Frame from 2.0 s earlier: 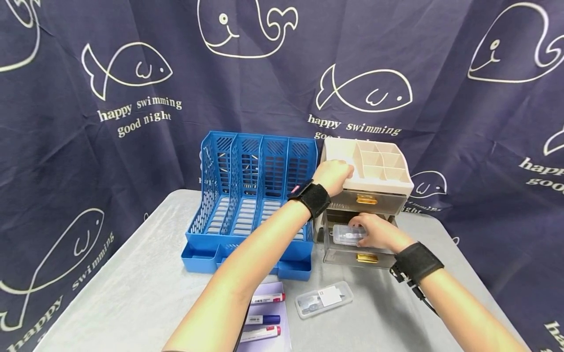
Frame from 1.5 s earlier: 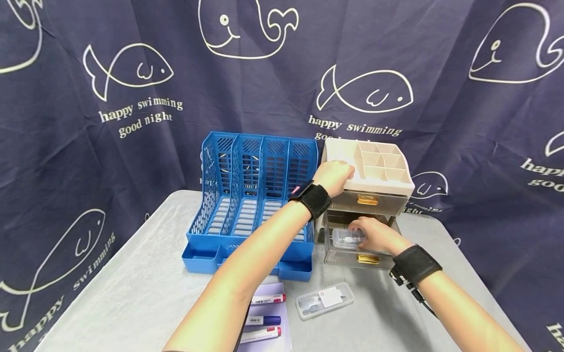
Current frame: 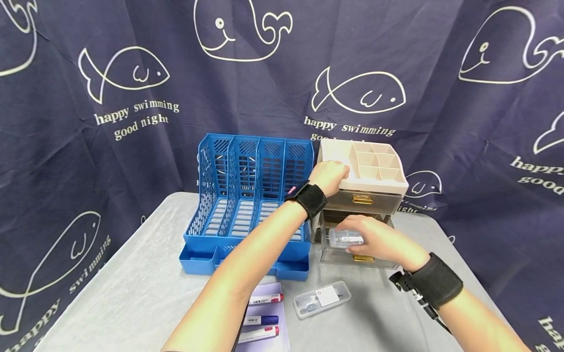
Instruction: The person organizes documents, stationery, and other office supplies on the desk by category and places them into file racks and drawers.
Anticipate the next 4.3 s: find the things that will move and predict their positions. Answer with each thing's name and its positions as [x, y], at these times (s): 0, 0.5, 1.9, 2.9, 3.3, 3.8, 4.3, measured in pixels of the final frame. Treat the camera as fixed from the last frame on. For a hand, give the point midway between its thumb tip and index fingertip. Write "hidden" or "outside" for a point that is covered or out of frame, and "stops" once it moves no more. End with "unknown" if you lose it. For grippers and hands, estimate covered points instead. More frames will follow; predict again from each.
clear plastic compass case with white label: [322, 299] [322, 299] [316, 301] [315, 301] [316, 299] [322, 296] [336, 285]
right hand: [340, 243] [331, 261] [320, 302] [317, 304] [319, 304] [325, 300] [338, 287]

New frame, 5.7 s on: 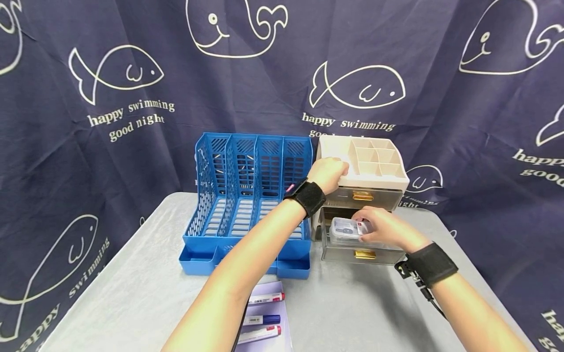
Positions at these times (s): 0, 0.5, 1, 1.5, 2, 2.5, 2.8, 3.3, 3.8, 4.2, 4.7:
smoky clear drawer with gold handle: [361, 244] [361, 244] [361, 244] [361, 244] [363, 243] [363, 243] [363, 243] [363, 241] [360, 230] [357, 223] [354, 218]
right hand: [356, 232] [357, 236] [357, 235] [355, 243] [358, 260] [360, 257] [360, 258] [361, 256] [359, 243] [356, 231] [354, 222]

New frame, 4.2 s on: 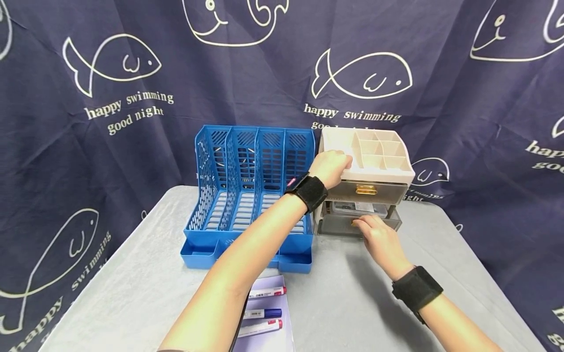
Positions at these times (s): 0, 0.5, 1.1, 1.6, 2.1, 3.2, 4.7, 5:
smoky clear drawer with gold handle: hidden [349, 228] [349, 228] [349, 228] [351, 228] [351, 229] [356, 250] [357, 250]
right hand: [359, 227] [356, 217] [355, 214] [352, 221] [348, 233] [347, 234] [354, 269] [354, 269]

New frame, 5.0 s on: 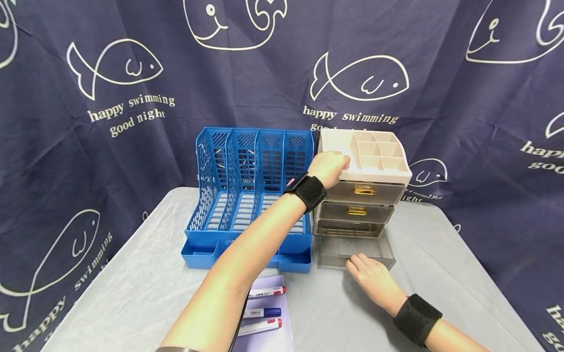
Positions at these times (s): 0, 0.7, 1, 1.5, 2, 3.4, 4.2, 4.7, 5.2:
red-capped white marker: [259, 327] [259, 327] [259, 327] [244, 328] [244, 329] [322, 245] [350, 239] [345, 248] [345, 248]
right hand: [352, 269] [304, 293] [271, 319] [245, 341] [243, 339] [332, 250] [360, 243] [354, 251] [354, 251]

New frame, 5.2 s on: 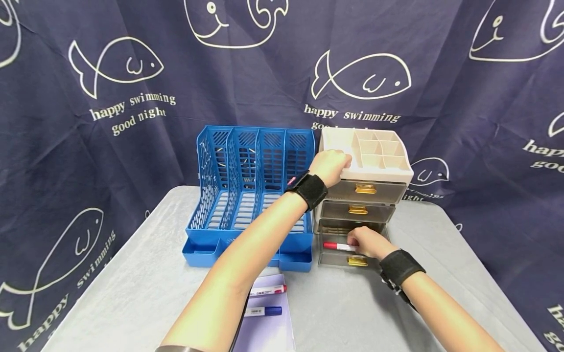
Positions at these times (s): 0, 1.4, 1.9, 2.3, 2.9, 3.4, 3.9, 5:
blue-capped white marker: [260, 311] [254, 311] [252, 311] [256, 309] [282, 284] [319, 257] [342, 240] [349, 236]
right hand: [355, 250] [251, 320] [252, 315] [263, 313] [294, 286] [324, 260] [350, 245] [357, 239]

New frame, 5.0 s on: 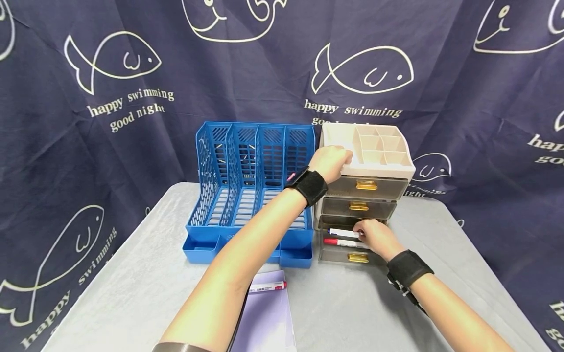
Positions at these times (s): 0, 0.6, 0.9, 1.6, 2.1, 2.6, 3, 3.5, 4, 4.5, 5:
blue-capped white marker: [349, 234] [343, 234] [343, 235] [350, 247] [350, 247] [350, 247] [350, 247] [350, 247] [350, 247] [350, 247] hidden
red-capped white marker: [266, 286] [266, 286] [266, 286] [266, 286] [266, 286] [264, 286] [264, 286] [266, 281] [286, 263] [322, 255] [342, 244]
right hand: [358, 236] [354, 238] [355, 239] [334, 242] [288, 268] [271, 290] [267, 291] [275, 285] [301, 267] [338, 261] [360, 252]

